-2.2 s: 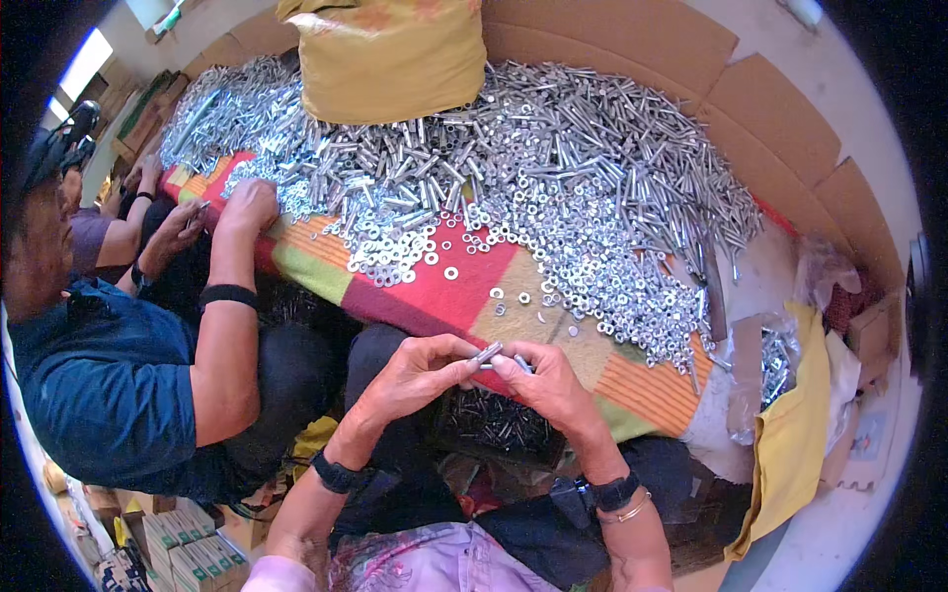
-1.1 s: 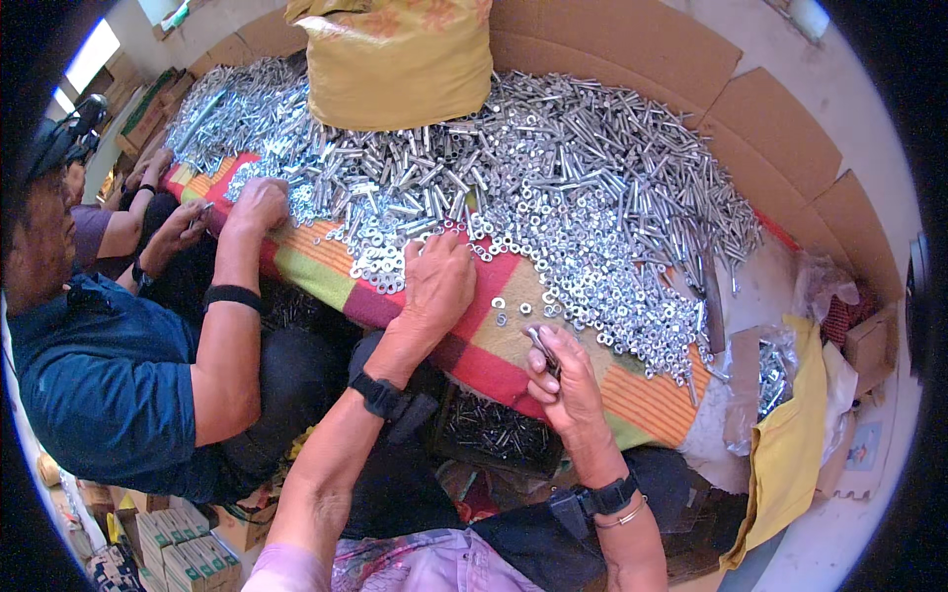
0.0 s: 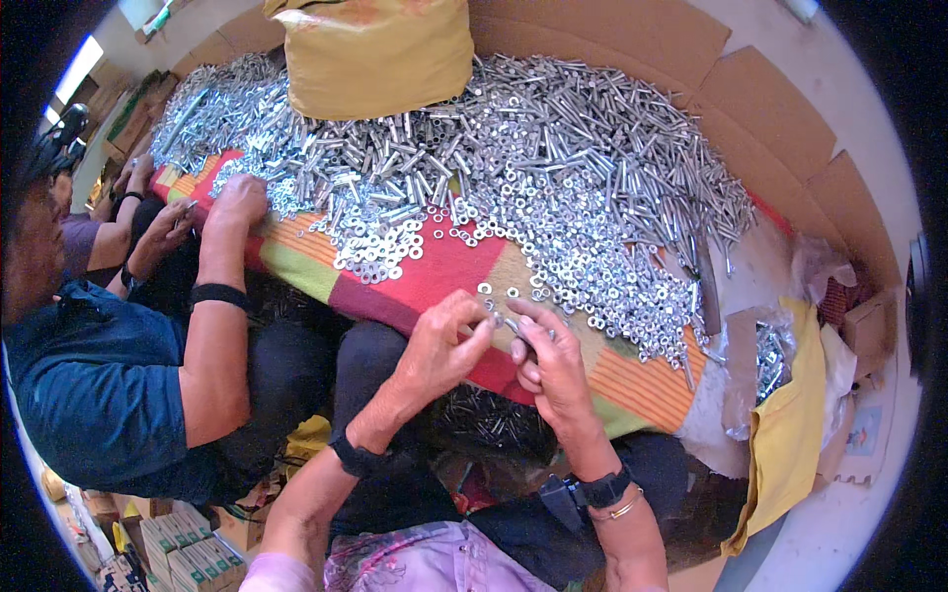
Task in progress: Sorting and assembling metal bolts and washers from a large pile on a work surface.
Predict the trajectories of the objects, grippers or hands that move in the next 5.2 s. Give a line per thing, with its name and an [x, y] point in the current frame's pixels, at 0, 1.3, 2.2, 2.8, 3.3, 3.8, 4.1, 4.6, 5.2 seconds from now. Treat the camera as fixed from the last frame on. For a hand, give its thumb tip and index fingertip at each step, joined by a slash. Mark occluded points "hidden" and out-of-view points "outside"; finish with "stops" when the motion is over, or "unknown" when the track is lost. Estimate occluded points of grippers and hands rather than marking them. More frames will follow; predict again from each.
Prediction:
steel expansion bolt with sleeve: [518, 332] [550, 343] [543, 353] [543, 346] [530, 333] [532, 340] [530, 338] [528, 353] [501, 372]
small hex nut: [512, 293] [514, 294] [527, 333] [537, 335] [523, 332] hidden hidden hidden hidden
left hand: [489, 323]/[484, 324] [511, 300]/[509, 286] [522, 338]/[526, 324] [530, 346]/[540, 321] [517, 340]/[520, 320] [521, 344]/[530, 321] [519, 344]/[529, 320] [517, 349]/[525, 313] [481, 372]/[489, 346]
right hand: [527, 319]/[511, 308] [550, 317]/[546, 320] [543, 329]/[537, 338] [552, 325]/[546, 317] [544, 323]/[549, 309] [536, 330]/[530, 321] [540, 325]/[536, 317] [533, 328]/[522, 342] [507, 354]/[503, 347]

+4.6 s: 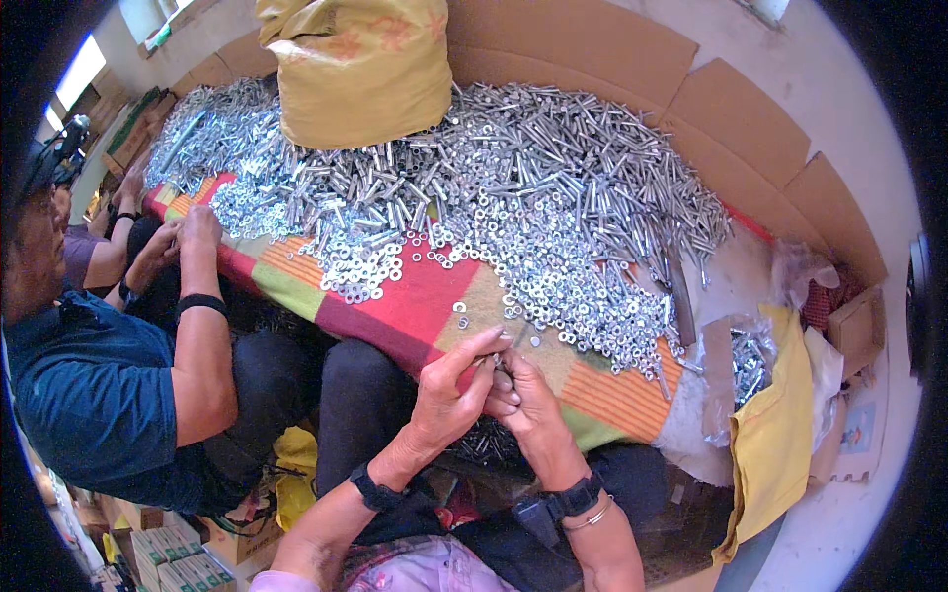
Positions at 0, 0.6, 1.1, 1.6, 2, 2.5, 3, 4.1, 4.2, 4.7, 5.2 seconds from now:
steel expansion bolt with sleeve: [501, 367] [474, 384] [480, 393] [452, 452] hidden hidden hidden hidden hidden hidden hidden
steel bolt: hidden hidden hidden hidden [487, 373] [482, 338] [492, 360] [508, 366] [511, 367] [499, 370] [493, 371]
steel sleeve tube: hidden hidden hidden hidden hidden [462, 305] [493, 362] [510, 370] [513, 371] [503, 374] [498, 377]
left hand: [489, 363]/[495, 329] [454, 384]/[463, 360] [461, 398]/[466, 389] [395, 343]/[402, 350] [424, 220]/[419, 210] [460, 311]/[459, 282] [463, 339]/[461, 320] [422, 259]/[419, 255] [431, 281]/[428, 275] [441, 308]/[439, 304] [472, 367]/[476, 351]
right hand: [506, 344]/[496, 357] [480, 368]/[476, 361] [486, 373]/[484, 365] [458, 410]/[456, 400] [484, 361]/[474, 358] [493, 347]/[482, 342] [500, 346]/[485, 347] [511, 345]/[502, 350] [515, 345]/[506, 350] [501, 350]/[484, 350] [497, 350]/[487, 356]

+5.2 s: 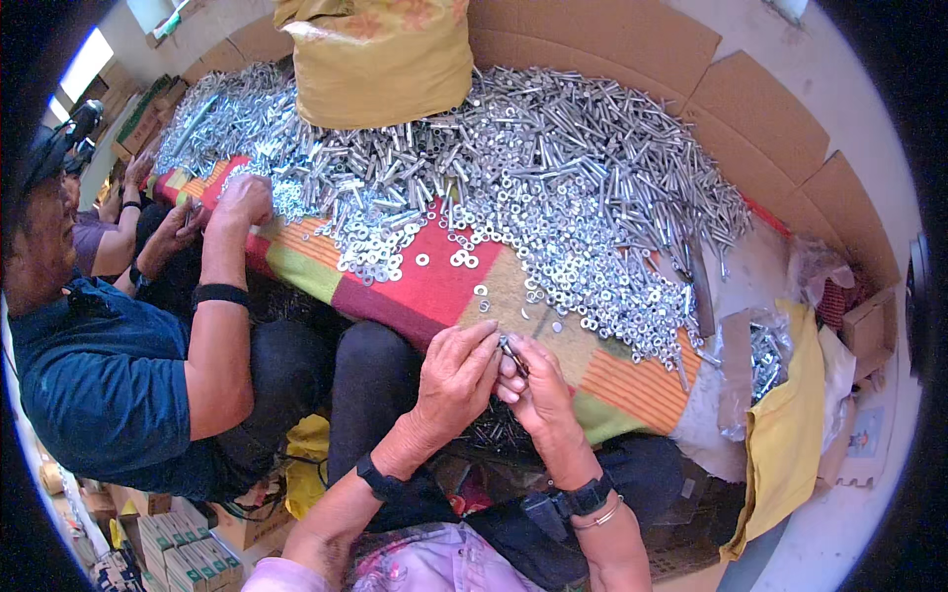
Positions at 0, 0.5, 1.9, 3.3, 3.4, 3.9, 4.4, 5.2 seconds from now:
steel bolt: [514, 357] [519, 357] [543, 390] hidden hidden [487, 457] [493, 459] [470, 434]
steel sleeve tube: [518, 363] [522, 362] [548, 394] hidden hidden hidden hidden [472, 434]
left hand: [493, 353]/[498, 336] [494, 350]/[497, 334] [527, 384]/[529, 365] [508, 433]/[526, 412] [507, 436]/[520, 411] [481, 445]/[491, 410] [474, 458]/[482, 454] [449, 425]/[460, 425]
right hand: [518, 335]/[507, 341] [523, 333]/[513, 342] [547, 371]/[544, 387] [510, 412]/[498, 416] [494, 415]/[483, 417] [491, 434]/[493, 429] [502, 435]/[506, 424] [491, 438]/[483, 462]

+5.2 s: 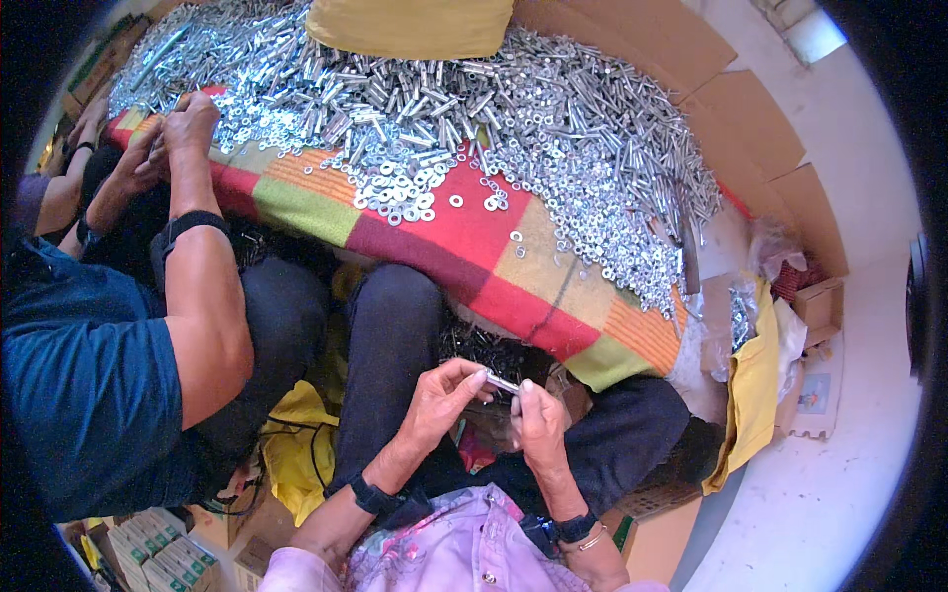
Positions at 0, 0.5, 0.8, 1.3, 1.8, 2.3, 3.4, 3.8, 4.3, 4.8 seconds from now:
handful of steel bolts: hidden hidden hidden [480, 174] [483, 138] [538, 177] [521, 203] [519, 148] [485, 140] [535, 226]
left hand: [482, 376]/[489, 375] [487, 392]/[488, 372] [482, 401]/[483, 390] [489, 412]/[489, 402] [491, 419]/[491, 407] [486, 424]/[485, 415] [486, 432]/[485, 421] [485, 431]/[484, 420] [484, 433]/[485, 420] [477, 377]/[486, 362]
right hand: [525, 385]/[515, 411] [577, 331]/[573, 346] [503, 197]/[511, 195] [485, 183]/[497, 182] [486, 157]/[485, 154] [540, 152]/[526, 161] [511, 199]/[529, 200] [503, 143]/[516, 156] [482, 145]/[493, 150] [544, 239]/[542, 253]

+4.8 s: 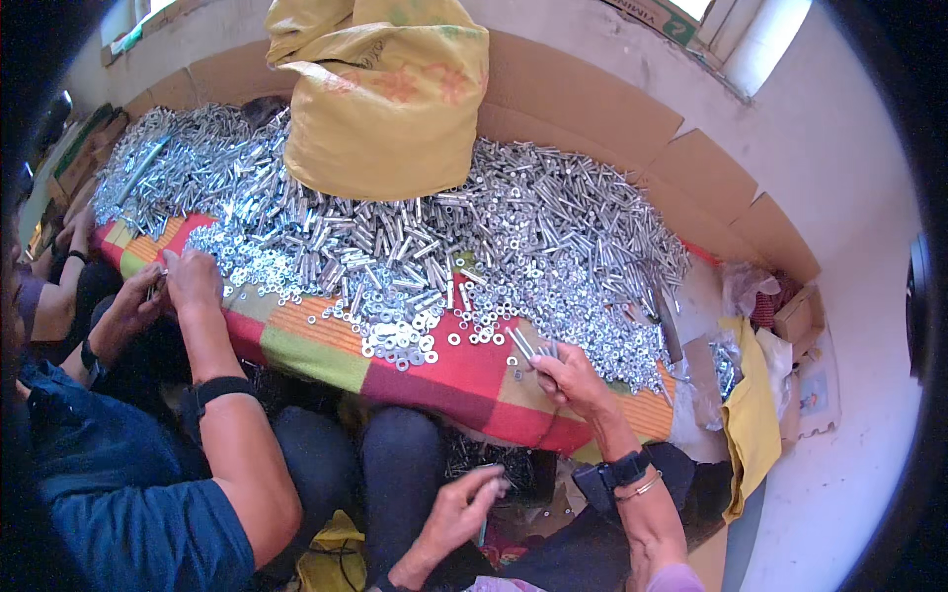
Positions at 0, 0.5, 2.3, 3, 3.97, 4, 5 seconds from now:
handful of steel bolts: [524, 348] [539, 410] [600, 374] [583, 398] [567, 393] [567, 393] [560, 406]
left hand: [495, 486]/[499, 471] [498, 412]/[504, 402] [519, 362]/[515, 341] [443, 297]/[439, 284] [518, 413]/[522, 409] [518, 413]/[521, 409] [508, 368]/[506, 364]
right hand: [534, 359]/[534, 371] [537, 425]/[538, 430] [598, 372]/[578, 356] [585, 381]/[560, 380] [553, 389]/[550, 401] [554, 389]/[551, 402] [554, 388]/[546, 391]

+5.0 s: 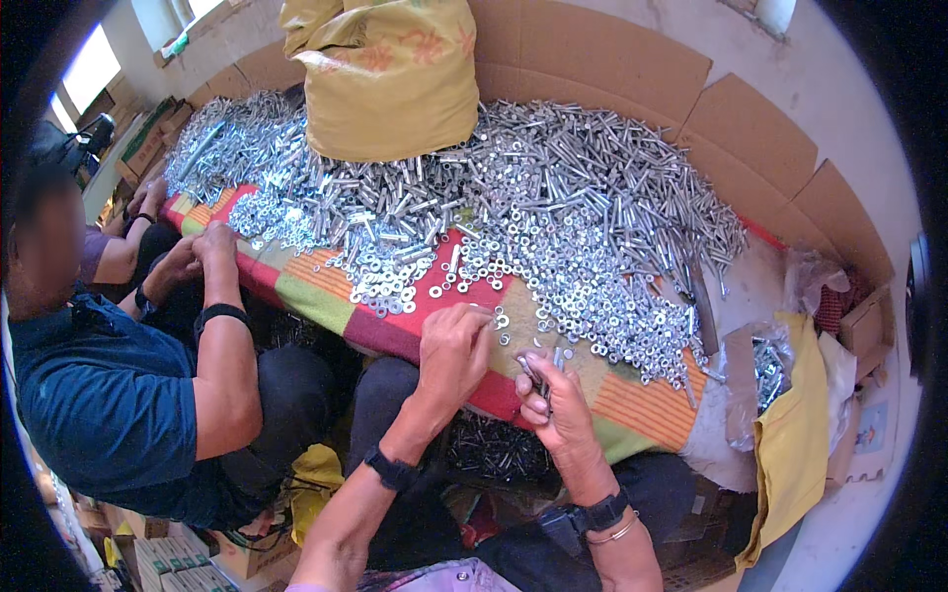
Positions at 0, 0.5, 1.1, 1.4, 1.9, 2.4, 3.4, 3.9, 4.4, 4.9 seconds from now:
handful of steel bolts: [539, 379] [533, 378] [540, 374] [534, 376] [534, 371] [552, 368] [589, 357] [583, 362] [560, 380] [569, 374]
left hand: [489, 328]/[487, 323] [511, 378]/[514, 360] [499, 323]/[497, 317] [515, 366]/[517, 352] [487, 290]/[486, 280] [501, 291]/[499, 282] [570, 348]/[576, 335] [561, 344]/[563, 331] [547, 362]/[545, 341] [551, 370]/[553, 349]
right hand: [533, 356]/[526, 359] [531, 358]/[525, 368] [539, 352]/[530, 350] [534, 353]/[526, 358] [534, 349]/[524, 353] [556, 343]/[543, 344] [592, 339]/[592, 329] [605, 336]/[588, 336] [562, 352]/[555, 360] [564, 356]/[555, 361]

